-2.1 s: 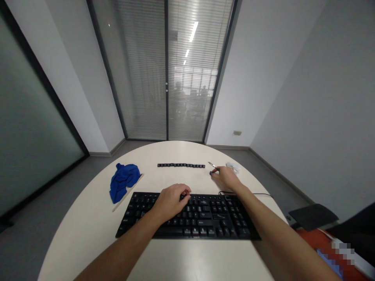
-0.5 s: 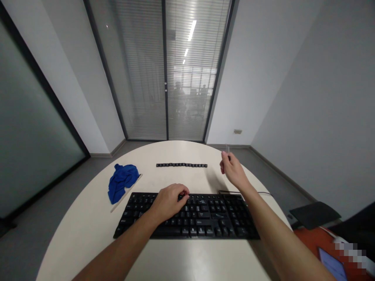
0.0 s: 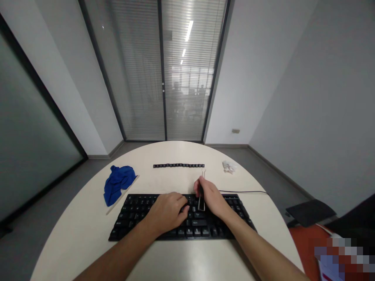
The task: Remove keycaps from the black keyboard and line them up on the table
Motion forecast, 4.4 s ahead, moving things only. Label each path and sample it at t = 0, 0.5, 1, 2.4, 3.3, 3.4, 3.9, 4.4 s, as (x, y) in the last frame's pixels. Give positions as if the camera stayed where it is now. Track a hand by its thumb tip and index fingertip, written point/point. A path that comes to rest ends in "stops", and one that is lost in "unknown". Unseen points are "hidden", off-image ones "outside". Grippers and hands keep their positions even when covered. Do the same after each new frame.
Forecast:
black keyboard: (183, 217) (200, 215) (208, 214) (232, 220) stops
wire keycap puller: (201, 190) (209, 192) (202, 184) (173, 192) (178, 185) (178, 184) (183, 181) (184, 182)
black keycap: hidden hidden hidden hidden (166, 200) (165, 199) (170, 194) (172, 194)
left hand: (186, 206)/(185, 207) (185, 224)/(193, 203) (153, 217)/(159, 190) (168, 212)/(170, 198) (168, 206)/(169, 199) (169, 205)/(170, 198) (171, 197)/(173, 192) (173, 196)/(176, 194)
right hand: (203, 175)/(197, 190) (207, 178)/(206, 195) (203, 172)/(201, 185) (165, 196)/(169, 200) (170, 187)/(171, 195) (171, 185)/(172, 193) (177, 179)/(175, 186) (179, 178)/(177, 183)

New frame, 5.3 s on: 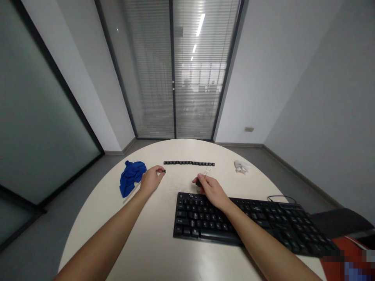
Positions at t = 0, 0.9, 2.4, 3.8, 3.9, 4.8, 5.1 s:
wire keycap puller: (199, 183) (198, 182) (190, 188) (196, 181) stops
black keycap: hidden hidden hidden (187, 194) (188, 194) (184, 185) (175, 180)
left hand: (163, 173)/(164, 170) (163, 167)/(164, 163) (179, 195)/(185, 194) (187, 196)/(189, 194) (187, 196)/(191, 193) (183, 187)/(186, 185) (174, 181)/(176, 179)
right hand: (199, 174)/(193, 183) (198, 174)/(193, 183) (185, 189)/(185, 197) (192, 177)/(190, 186) (193, 177)/(190, 185) stops

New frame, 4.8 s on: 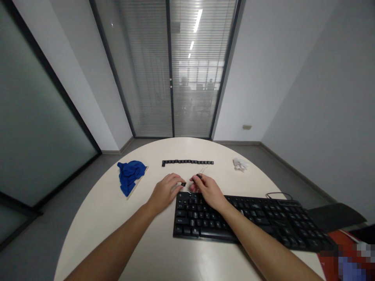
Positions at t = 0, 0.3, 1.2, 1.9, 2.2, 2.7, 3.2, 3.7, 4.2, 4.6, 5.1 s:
wire keycap puller: (197, 179) (197, 179) (198, 178) (198, 178) (198, 178) (198, 178) (197, 179) (196, 180) (195, 182) (191, 189) (195, 184)
black keycap: (183, 184) (175, 179) (169, 165) (167, 165) stops
blue cloth: (131, 175) (131, 175) (131, 175) (131, 175) (131, 175) (127, 176) stops
left hand: (182, 186)/(185, 184) (173, 181)/(175, 178) (170, 168)/(171, 168) (167, 166)/(168, 164) (167, 166)/(168, 163) (154, 167)/(153, 161) (142, 171)/(140, 165) (144, 169)/(142, 161) (180, 184)/(182, 180) (186, 202)/(191, 196) (186, 202)/(191, 194)
right hand: (193, 176)/(190, 182) (193, 176)/(191, 181) (193, 177)/(191, 183) (193, 177)/(191, 183) (193, 177)/(191, 183) (193, 177)/(191, 183) (193, 177)/(191, 183) (192, 179)/(190, 187) (189, 185)/(190, 195) (187, 193)/(190, 199) (189, 186)/(190, 193)

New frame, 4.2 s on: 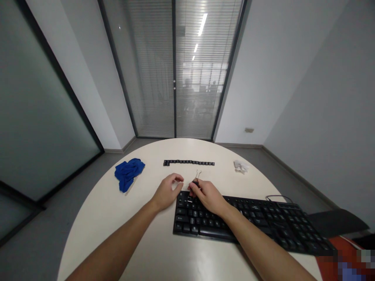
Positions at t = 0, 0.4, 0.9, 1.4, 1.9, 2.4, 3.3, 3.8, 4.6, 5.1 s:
left hand: (181, 183)/(183, 179) (186, 201)/(192, 195) (186, 200)/(191, 193) (187, 200)/(189, 197) (189, 200)/(191, 197) (189, 197)/(191, 194) (191, 197)/(193, 194) (189, 192)/(190, 190) (188, 189)/(191, 188) (187, 188)/(190, 189)
right hand: (190, 184)/(191, 194) (187, 191)/(190, 198) (190, 185)/(190, 192) (190, 184)/(191, 193) (191, 181)/(192, 190) (193, 179)/(191, 185) stops

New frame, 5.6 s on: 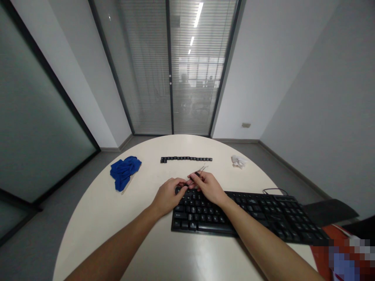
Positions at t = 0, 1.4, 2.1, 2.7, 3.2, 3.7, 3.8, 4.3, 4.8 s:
black keycap: (186, 186) (183, 183) (174, 181) (172, 180) (169, 166) (168, 161) stops
left hand: (186, 188)/(188, 184) (184, 182)/(186, 181) (173, 184)/(179, 180) (174, 181)/(175, 181) (171, 167)/(173, 166) (169, 162)/(171, 160) (169, 162)/(171, 160) (172, 163)/(174, 161) (189, 187)/(188, 184)
right hand: (190, 174)/(189, 180) (190, 175)/(185, 182) (190, 175)/(186, 180) (190, 176)/(185, 182) (189, 177)/(186, 183) (189, 177)/(186, 184) (189, 177)/(185, 184) (191, 174)/(188, 182) (194, 179)/(195, 187)

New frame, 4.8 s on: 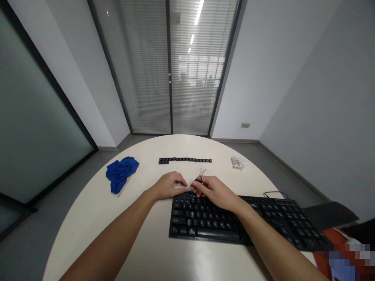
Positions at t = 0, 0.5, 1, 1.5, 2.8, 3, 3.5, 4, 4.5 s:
left hand: (188, 190)/(187, 187) (187, 190)/(187, 185) (187, 190)/(186, 185) (189, 190)/(189, 189) (193, 189)/(193, 185) (193, 189)/(193, 182) (192, 189)/(196, 185) (194, 191)/(197, 188) (194, 192)/(197, 189)
right hand: (193, 182)/(194, 191) (192, 187)/(194, 195) (191, 195)/(194, 202) (194, 189)/(195, 198) (198, 173)/(194, 178) stops

